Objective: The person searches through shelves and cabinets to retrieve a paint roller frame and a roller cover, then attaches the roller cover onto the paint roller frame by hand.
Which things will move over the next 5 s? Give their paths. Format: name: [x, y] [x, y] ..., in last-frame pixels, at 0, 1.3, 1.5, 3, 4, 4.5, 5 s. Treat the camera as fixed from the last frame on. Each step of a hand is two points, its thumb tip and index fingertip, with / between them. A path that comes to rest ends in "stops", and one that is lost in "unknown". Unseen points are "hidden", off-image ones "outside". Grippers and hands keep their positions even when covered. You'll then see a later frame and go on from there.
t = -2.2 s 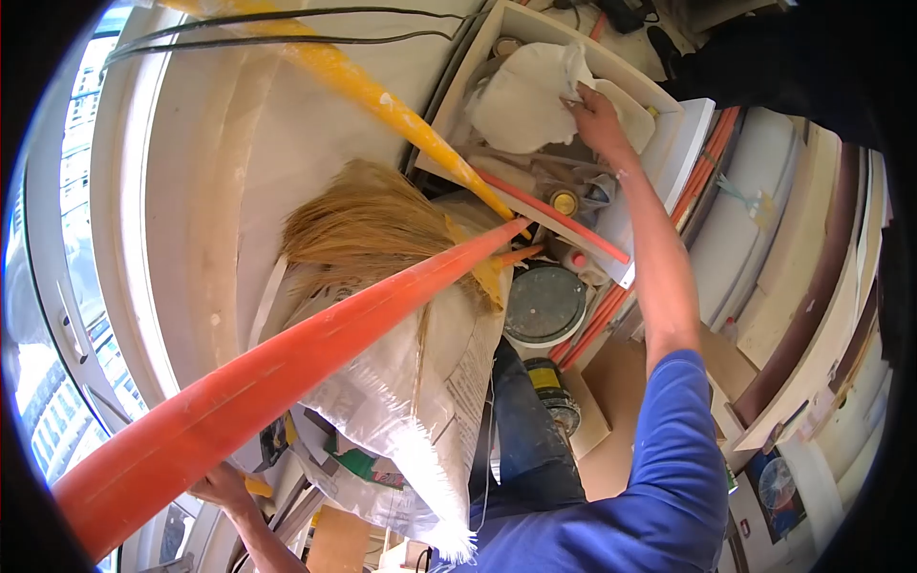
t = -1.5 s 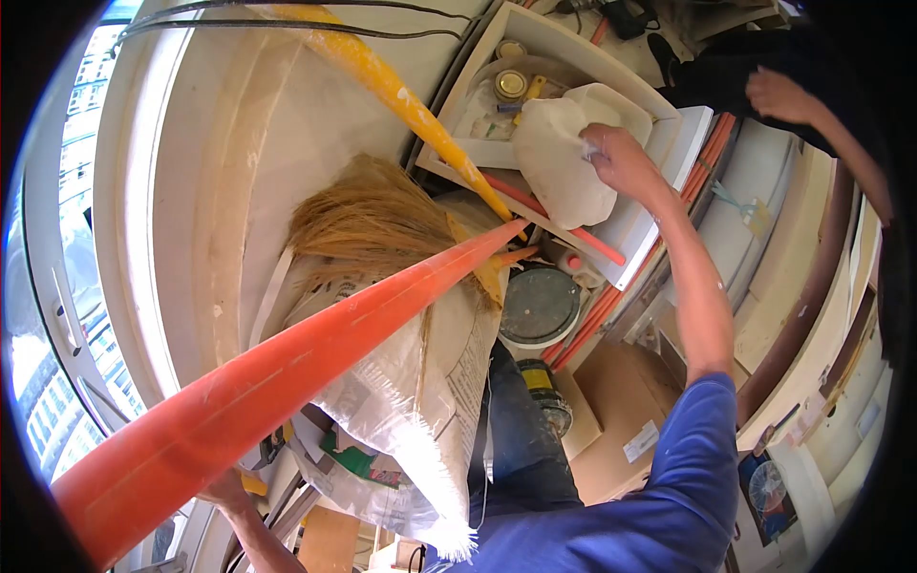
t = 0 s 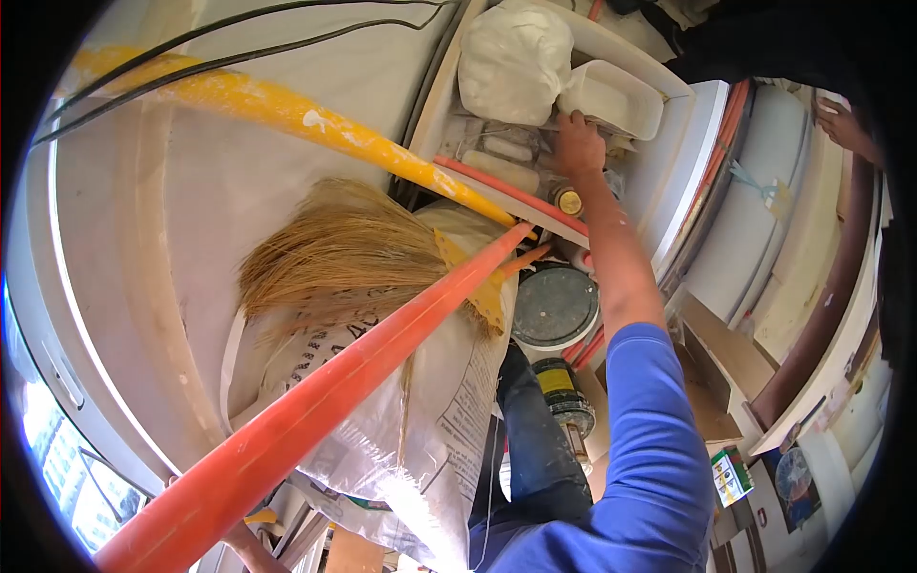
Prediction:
paint roller frame with yellow handle: [246, 517] [162, 512] [168, 513] [186, 497] outside outside outside
clear plastic roller cover package: [516, 146] [509, 149] [509, 146] [595, 262] outside outside outside
left hand: [177, 485]/[176, 468] [166, 487]/[174, 478] [167, 487]/[175, 478] [176, 492]/[186, 480] outside outside outside
right hand: [562, 138]/[564, 125] [523, 154]/[523, 156] [528, 154]/[527, 155] [603, 259]/[596, 261] outside outside outside

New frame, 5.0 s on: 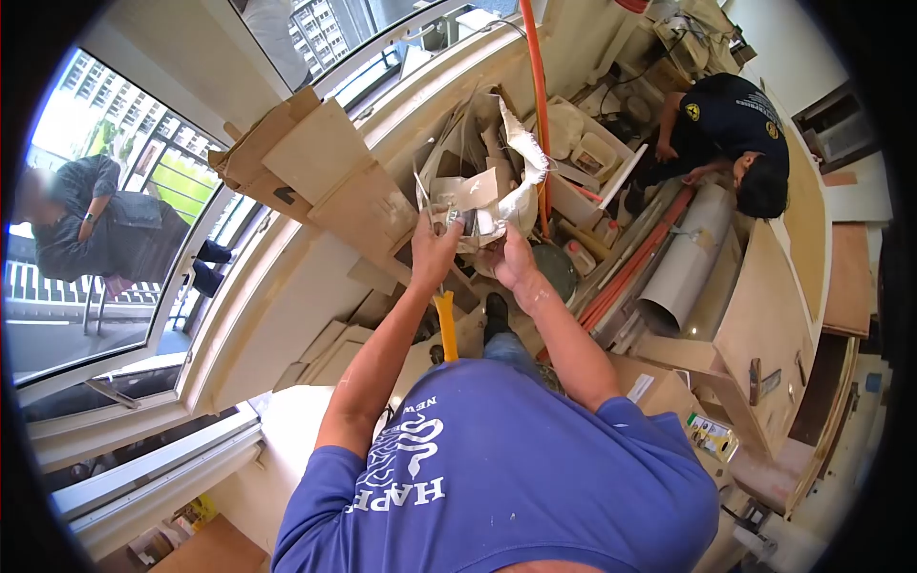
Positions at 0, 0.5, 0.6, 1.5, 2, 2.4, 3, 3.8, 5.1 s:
paint roller frame with yellow handle: [436, 246] [454, 202] [455, 201] [453, 206] [453, 208] [457, 202] [481, 194] [451, 226] [459, 158]
clear plastic roller cover package: [470, 208] [460, 214] [458, 214] [459, 213] [455, 215] [448, 214] [440, 212] [573, 200] [580, 172]
small white roller cover: hidden hidden hidden [485, 183] [485, 185] [490, 174] [512, 169] [601, 182] [583, 278]
left hand: [456, 219]/[447, 213] [468, 202]/[469, 190] [468, 202]/[469, 191] [477, 193]/[476, 197] [473, 192]/[474, 196] [478, 189]/[480, 194] [505, 191]/[502, 194] [469, 222]/[466, 230] [466, 151]/[462, 167]
right hand: [503, 221]/[488, 223] [489, 194]/[481, 201] [488, 191]/[479, 198] [500, 183]/[489, 189] [505, 178]/[494, 185] [504, 179]/[494, 187] [521, 179]/[512, 188] [610, 178]/[603, 180] [598, 270]/[586, 269]

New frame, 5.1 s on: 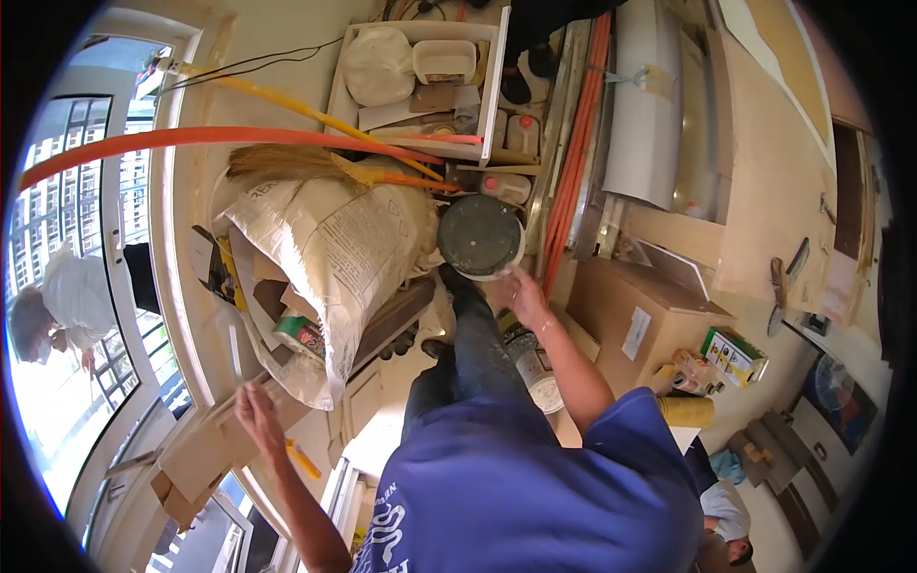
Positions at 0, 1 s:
paint roller frame with yellow handle: [251, 401] [172, 260]
small white roller cover: [502, 289] [490, 253]
left hand: [248, 382]/[263, 396] [180, 249]/[183, 269]
right hand: [516, 269]/[503, 267] [489, 252]/[490, 246]

